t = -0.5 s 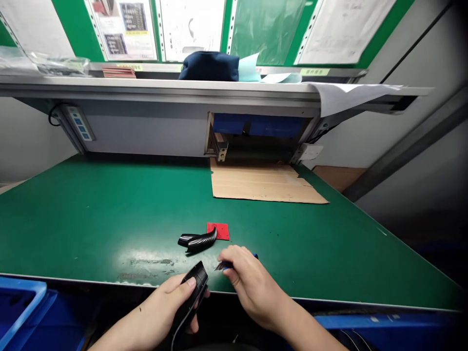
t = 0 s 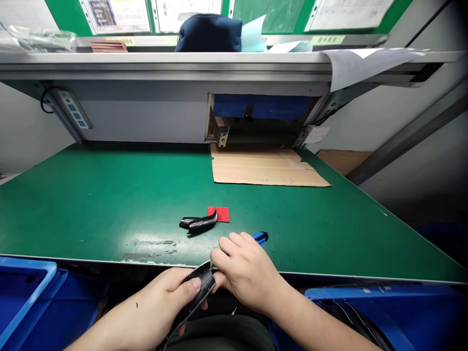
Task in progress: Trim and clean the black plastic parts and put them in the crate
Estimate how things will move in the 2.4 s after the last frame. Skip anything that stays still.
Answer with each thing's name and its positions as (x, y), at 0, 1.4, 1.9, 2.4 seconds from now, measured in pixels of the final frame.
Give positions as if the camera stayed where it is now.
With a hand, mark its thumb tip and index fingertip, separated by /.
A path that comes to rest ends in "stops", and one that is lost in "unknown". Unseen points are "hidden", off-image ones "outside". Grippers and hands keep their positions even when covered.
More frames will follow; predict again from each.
blue utility knife: (249, 245) (255, 243) (252, 249) (288, 227)
curved black plastic part: (194, 294) (201, 271) (210, 274) (210, 272)
left hand: (204, 275)/(218, 280) (208, 250)/(207, 243) (215, 254)/(215, 244) (211, 254)/(209, 241)
right hand: (210, 272)/(223, 267) (213, 259)/(229, 259) (216, 280)/(233, 273) (263, 229)/(263, 232)

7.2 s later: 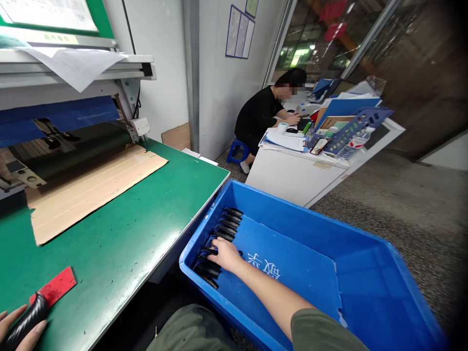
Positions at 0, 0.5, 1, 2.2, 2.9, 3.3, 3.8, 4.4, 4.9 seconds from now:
blue utility knife: hidden (235, 260) (225, 227) outside outside outside outside (60, 336) outside
curved black plastic part: (210, 255) (206, 271) (204, 266) hidden hidden hidden hidden hidden hidden
right hand: (209, 254)/(214, 249) (205, 269)/(210, 263) (213, 226)/(214, 230) outside unknown

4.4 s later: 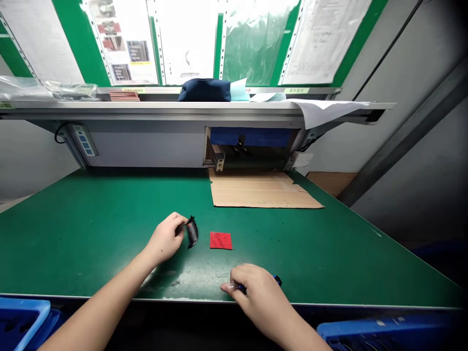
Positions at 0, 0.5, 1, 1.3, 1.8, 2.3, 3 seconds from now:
blue utility knife: (250, 286) (239, 279) (242, 285) (223, 285) (246, 282) (245, 284) hidden
curved black plastic part: (192, 232) (194, 257) (189, 272) (184, 281) (187, 288) stops
left hand: (186, 234)/(190, 228) (195, 253)/(195, 255) (194, 269)/(190, 257) (182, 285)/(180, 262) (185, 297)/(183, 270) (181, 300)/(182, 270) (178, 294)/(180, 268)
right hand: (229, 283)/(236, 291) (221, 283)/(221, 267) (213, 291)/(212, 286) (227, 286)/(212, 282) (221, 312)/(214, 293) (213, 308)/(218, 307) (215, 304)/(209, 299)

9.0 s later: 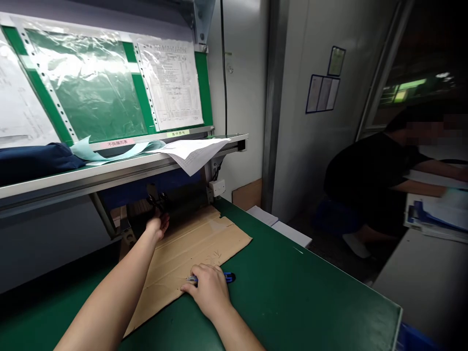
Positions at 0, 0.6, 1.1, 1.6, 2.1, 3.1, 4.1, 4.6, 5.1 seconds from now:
blue utility knife: (212, 279) (212, 279) (207, 313) (213, 316) stops
black plastic sprue with molded parts: (158, 203) (112, 340) outside outside hidden outside outside outside hidden
left hand: (163, 209)/(165, 212) outside unknown
right hand: (183, 285)/(194, 282) (187, 280)/(191, 279) (175, 321)/(183, 315) outside outside outside outside outside outside

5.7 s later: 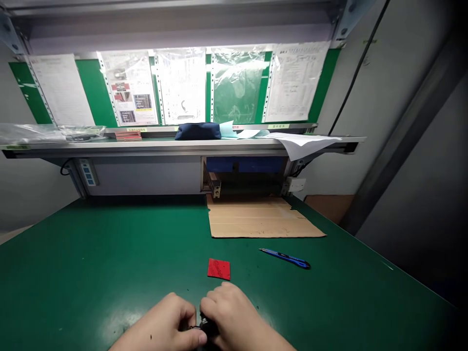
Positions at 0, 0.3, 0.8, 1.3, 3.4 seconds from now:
black plastic sprue with molded parts: (197, 327) (196, 349) (190, 287) (171, 288) (171, 341)
left hand: (202, 338)/(185, 340) outside (174, 290)/(169, 307) unknown
right hand: (208, 340)/(211, 325) outside/(215, 347) (208, 293)/(209, 272) (197, 321)/(191, 294) (206, 339)/(203, 337)

